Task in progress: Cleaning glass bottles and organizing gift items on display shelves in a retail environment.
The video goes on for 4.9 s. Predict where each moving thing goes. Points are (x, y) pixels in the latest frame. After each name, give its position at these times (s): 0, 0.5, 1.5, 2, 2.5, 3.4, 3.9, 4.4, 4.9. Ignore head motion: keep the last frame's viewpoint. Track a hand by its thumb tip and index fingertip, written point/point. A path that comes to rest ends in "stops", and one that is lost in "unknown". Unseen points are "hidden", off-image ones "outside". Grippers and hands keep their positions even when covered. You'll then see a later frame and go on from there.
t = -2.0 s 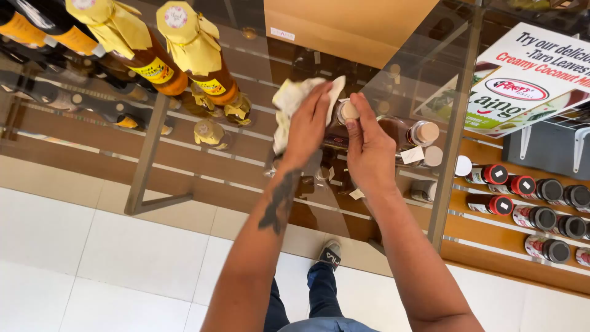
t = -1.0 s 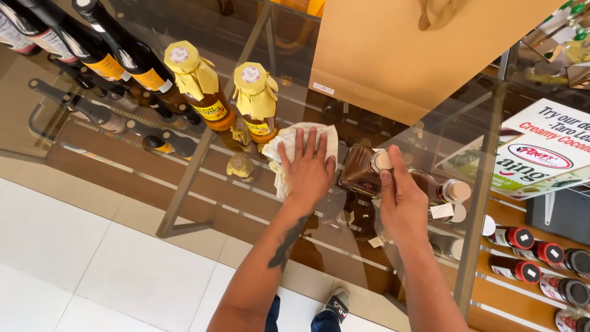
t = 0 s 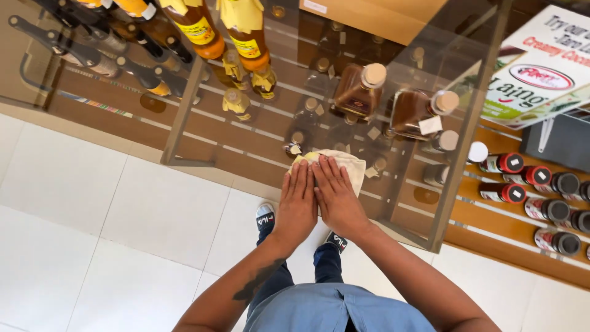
white and yellow cleaning cloth: (330, 173) (423, 198) (436, 175) (445, 170) (446, 173) (493, 127) (463, 129) (456, 131) (456, 138)
left hand: (317, 191)/(312, 166) (407, 212)/(413, 186) (396, 188)/(414, 172) (411, 187)/(417, 172) (414, 185)/(414, 169) (449, 132)/(419, 101) (431, 134)/(419, 96) (426, 135)/(414, 99) (425, 135)/(414, 107)
right hand: (315, 190)/(312, 163) (410, 210)/(412, 184) (417, 192)/(417, 167) (431, 188)/(426, 166) (436, 189)/(431, 171) (490, 137)/(501, 111) (470, 123)/(475, 102) (455, 134)/(460, 110) (451, 132)/(460, 111)

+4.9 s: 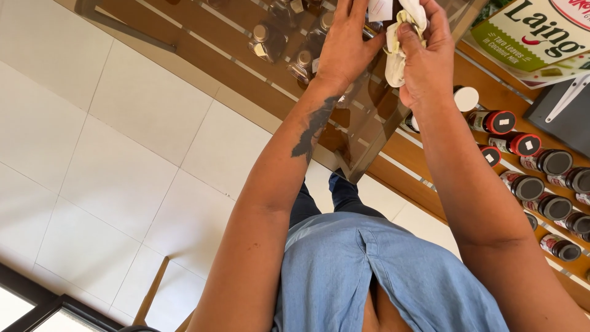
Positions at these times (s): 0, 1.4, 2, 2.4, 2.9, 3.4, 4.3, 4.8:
white and yellow cleaning cloth: (404, 39) (405, 17) (396, 78) (382, 106) (391, 104) (381, 103) (305, 91) (345, 133)
left hand: (382, 37)/outside (382, 39)/outside (405, 107)/(411, 69) (394, 137)/(392, 103) (403, 130)/(401, 91) (386, 130)/(382, 97) (310, 109)/(295, 75) (351, 152)/(338, 115)
right hand: (400, 29)/outside (395, 28)/outside (371, 113)/(366, 77) (366, 144)/(357, 109) (368, 134)/(369, 101) (362, 139)/(355, 107) (299, 126)/(286, 89) (338, 166)/(326, 129)

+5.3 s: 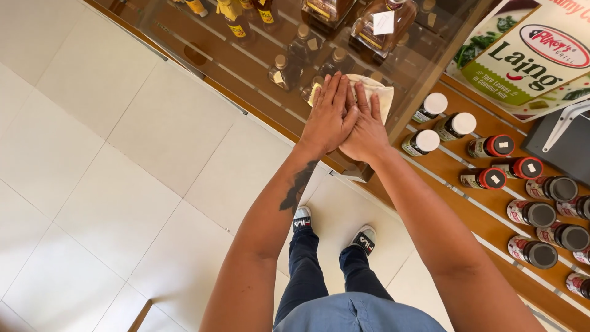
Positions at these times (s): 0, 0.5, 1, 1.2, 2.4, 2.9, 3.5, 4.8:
white and yellow cleaning cloth: (354, 96) (336, 112) (384, 138) (399, 116) (402, 120) (389, 243) (398, 195) (400, 199)
left hand: (356, 111)/(345, 77) (338, 130)/(326, 98) (391, 162)/(384, 127) (406, 135)/(400, 101) (427, 165)/(416, 123) (382, 225)/(400, 202) (383, 213)/(393, 193) (388, 207)/(394, 199)
right hand: (343, 133)/(336, 92) (327, 144)/(318, 110) (369, 171)/(372, 136) (378, 149)/(384, 108) (385, 142)/(382, 120) (395, 227)/(388, 216) (400, 215)/(405, 197) (400, 213)/(400, 205)

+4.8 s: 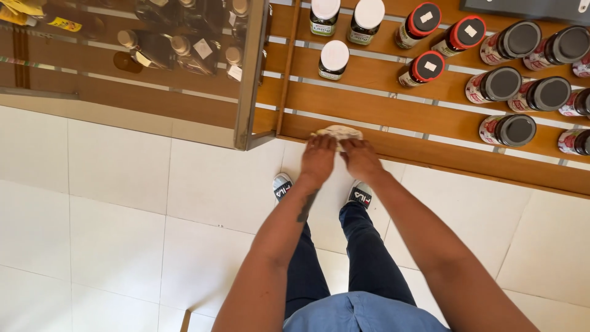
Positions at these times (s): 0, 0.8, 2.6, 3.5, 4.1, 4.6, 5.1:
white and yellow cleaning cloth: (337, 137) (336, 143) (140, 96) (27, 57) (110, 59) (84, 96) outside
left hand: (328, 151)/(333, 139) (323, 163)/(313, 130) (135, 109)/(114, 74) (39, 65)/(8, 22) (113, 71)/(99, 28) (79, 110)/(58, 72) outside
right hand: (340, 153)/(340, 143) (327, 141)/(338, 114) (166, 119)/(137, 85) (43, 73)/outside (129, 94)/(104, 43) (115, 128)/(79, 78) outside

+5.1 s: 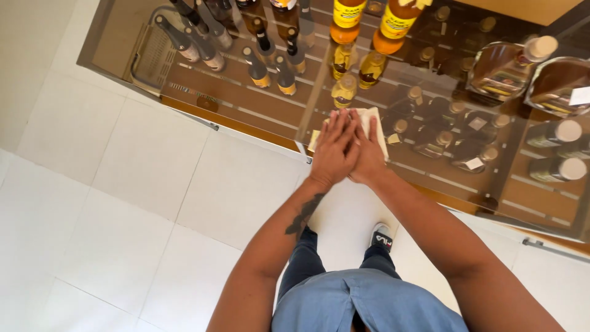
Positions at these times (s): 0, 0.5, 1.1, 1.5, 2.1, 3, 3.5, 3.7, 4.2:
white and yellow cleaning cloth: (352, 133) (352, 122) (423, 60) (376, 80) (242, 78) (249, 60) (138, 44) (146, 56) (211, 83)
left hand: (358, 141)/(357, 119) (369, 129)/(360, 105) (439, 75)/(433, 49) (383, 94)/(379, 66) (249, 93)/(243, 67) (254, 78)/(250, 51) (143, 58)/(136, 33) (156, 72)/(145, 46) (217, 106)/(216, 72)
right hand: (339, 155)/(335, 121) (346, 131)/(354, 106) (407, 86)/(423, 51) (364, 103)/(375, 67) (234, 96)/(235, 64) (241, 82)/(243, 47) (136, 64)/(133, 31) (147, 78)/(141, 46) (212, 114)/(207, 72)

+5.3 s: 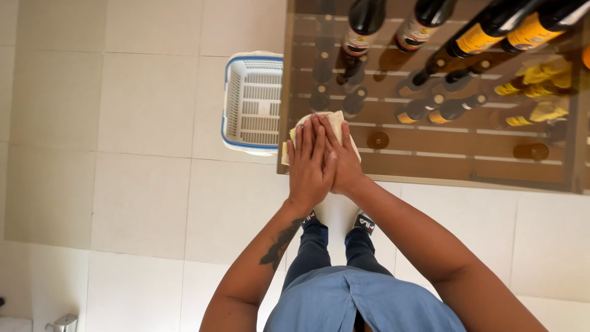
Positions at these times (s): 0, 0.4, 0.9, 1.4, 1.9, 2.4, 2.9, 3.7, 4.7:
white and yellow cleaning cloth: (319, 138) (377, 132) (344, 91) (382, 138) (442, 122) (338, 93) (335, 137) (428, 142) (395, 142)
left hand: (336, 155)/(324, 126) (395, 153)/(385, 122) (355, 104)/(349, 77) (396, 158)/(387, 127) (454, 145)/(454, 112) (348, 108)/(339, 80) (353, 155)/(337, 126) (442, 166)/(440, 132) (413, 163)/(403, 130)
right hand: (317, 163)/(306, 127) (370, 158)/(364, 122) (330, 114)/(335, 76) (372, 165)/(365, 129) (427, 145)/(436, 106) (324, 117)/(324, 79) (332, 161)/(321, 127) (413, 168)/(420, 128) (388, 168)/(383, 130)

